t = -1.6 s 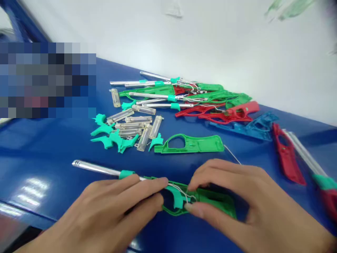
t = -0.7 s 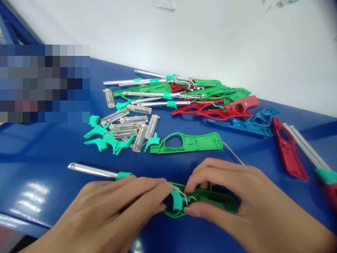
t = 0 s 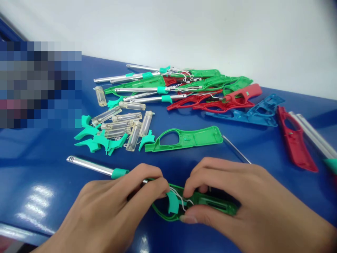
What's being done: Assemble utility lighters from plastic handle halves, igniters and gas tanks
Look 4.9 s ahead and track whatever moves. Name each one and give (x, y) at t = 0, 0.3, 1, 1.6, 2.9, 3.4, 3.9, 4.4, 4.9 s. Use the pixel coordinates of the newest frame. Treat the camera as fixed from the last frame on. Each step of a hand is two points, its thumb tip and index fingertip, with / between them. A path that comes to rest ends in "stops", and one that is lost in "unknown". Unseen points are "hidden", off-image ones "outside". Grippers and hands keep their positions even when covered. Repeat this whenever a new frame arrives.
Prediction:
green handle half with metal nozzle and teal trigger: (177, 202) (179, 203) (184, 194) (184, 191) (184, 194) (183, 192) (190, 196) (192, 199) (192, 199)
left hand: (145, 191)/(166, 188) (142, 189)/(165, 189) (153, 172)/(171, 191) (139, 190)/(161, 194) (139, 183)/(161, 191) (133, 183)/(162, 190) (142, 185)/(166, 195) (146, 188)/(169, 198) unknown
right hand: (185, 209)/(185, 208) (186, 208)/(188, 211) (190, 191)/(190, 196) (194, 194)/(192, 182) (203, 198)/(202, 191) (201, 197)/(202, 189) (200, 195)/(205, 198) (203, 189)/(212, 207) (202, 189)/(212, 209)

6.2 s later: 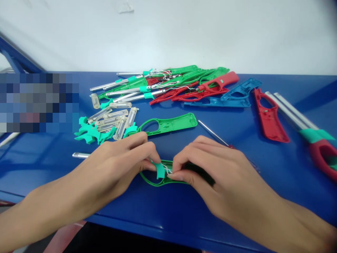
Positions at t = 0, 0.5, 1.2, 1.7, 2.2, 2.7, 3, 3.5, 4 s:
left hand: (141, 156)/(158, 167) (136, 162)/(154, 171) (143, 169)/(157, 175) (142, 178)/(156, 178) (138, 165)/(159, 162) (126, 171)/(149, 165) (125, 172)/(141, 158) (111, 174)/(132, 166) (108, 174)/(131, 168)
right hand: (176, 166)/(176, 179) (172, 170)/(176, 175) (176, 182)/(173, 171) (176, 181)/(168, 174) (176, 175)/(170, 170) (176, 178)/(167, 170) (179, 193)/(172, 161) (185, 188)/(177, 164) (187, 179)/(177, 166)

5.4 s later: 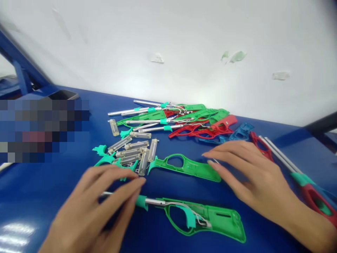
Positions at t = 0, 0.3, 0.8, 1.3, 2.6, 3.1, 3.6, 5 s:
clear plastic gas tank: hidden hidden hidden hidden (125, 144) (130, 174) (151, 183) (167, 191)
small metal valve lever: hidden hidden hidden hidden hidden hidden (171, 176) (182, 188)
left hand: (128, 187)/(145, 185) (127, 163)/(132, 162) (118, 164)/(135, 166) (117, 158)/(130, 164) (121, 149)/(126, 147) (121, 164)/(135, 170) (160, 178)/(163, 162) (175, 187)/(173, 178)
right hand: (215, 164)/(207, 159) (191, 166)/(182, 159) (150, 146)/(155, 140) (139, 159)/(137, 155) (140, 151)/(138, 160) (180, 165)/(163, 173) (184, 178)/(172, 186) (180, 175)/(189, 188)

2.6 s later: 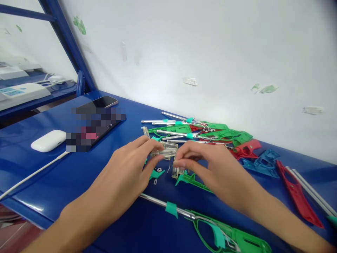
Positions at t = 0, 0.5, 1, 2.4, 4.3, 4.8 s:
clear plastic gas tank: (164, 151) (182, 179) (188, 191) (205, 202) hidden (209, 203)
small metal valve lever: hidden hidden (209, 188) (225, 201) (219, 199) (219, 195)
left hand: (162, 154)/(164, 154) (178, 169)/(183, 176) (198, 188)/(197, 174) (217, 198)/(206, 191) unknown
right hand: (177, 159)/(178, 168) (217, 180)/(204, 184) (221, 193)/(214, 197) (221, 189)/(231, 203) (233, 198)/(225, 205) (233, 195)/(221, 200)

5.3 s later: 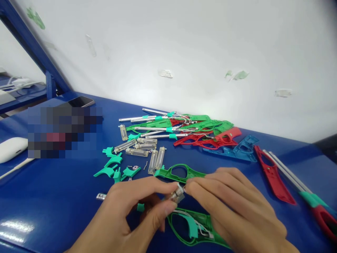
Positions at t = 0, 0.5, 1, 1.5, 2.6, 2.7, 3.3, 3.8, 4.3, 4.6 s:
clear plastic gas tank: (174, 196) (175, 198) (175, 202) (176, 198) (172, 192) (174, 193) (177, 197) (170, 189) (184, 185) (235, 183)
small metal valve lever: (184, 188) (185, 191) (184, 194) (185, 189) (181, 184) (183, 185) (185, 189) (176, 183) (189, 177) (257, 172)
left hand: (169, 201)/(171, 193) (169, 202)/(170, 191) (170, 202)/(170, 198) (171, 197)/(169, 187) (177, 193)/(176, 185) (179, 196)/(177, 186) (176, 200)/(186, 189) (165, 190)/(167, 184) (167, 183)/(173, 183) (186, 205)/(202, 219)
right hand: (208, 189)/(187, 187) (207, 194)/(188, 191) (202, 195)/(187, 192) (210, 190)/(191, 196) (188, 200)/(184, 188) (180, 204)/(184, 195) (181, 200)/(188, 204) (177, 195)/(179, 189) (187, 189)/(186, 182) (237, 181)/(238, 181)

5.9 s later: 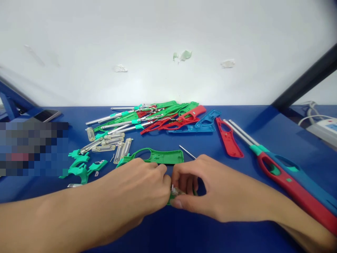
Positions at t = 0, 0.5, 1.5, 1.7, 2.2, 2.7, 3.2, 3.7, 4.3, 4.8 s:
green handle half with metal nozzle and teal trigger: (171, 199) (171, 198) (159, 197) (157, 196) stops
clear plastic gas tank: (178, 193) (178, 192) (177, 189) (177, 191) (182, 178) (182, 182) stops
small metal valve lever: (173, 188) (173, 188) (172, 185) (171, 187) (168, 179) (168, 184) stops
left hand: (159, 197)/(162, 188) (159, 185)/(159, 194) unknown
right hand: (175, 201)/(183, 200) (175, 200)/(181, 201) (172, 199)/(177, 200) (168, 202)/(175, 200) (167, 190)/(174, 182) (168, 192)/(173, 188) (170, 190)/(173, 186) (173, 189)/(174, 185) (171, 188)/(173, 187) (169, 191)/(173, 190)

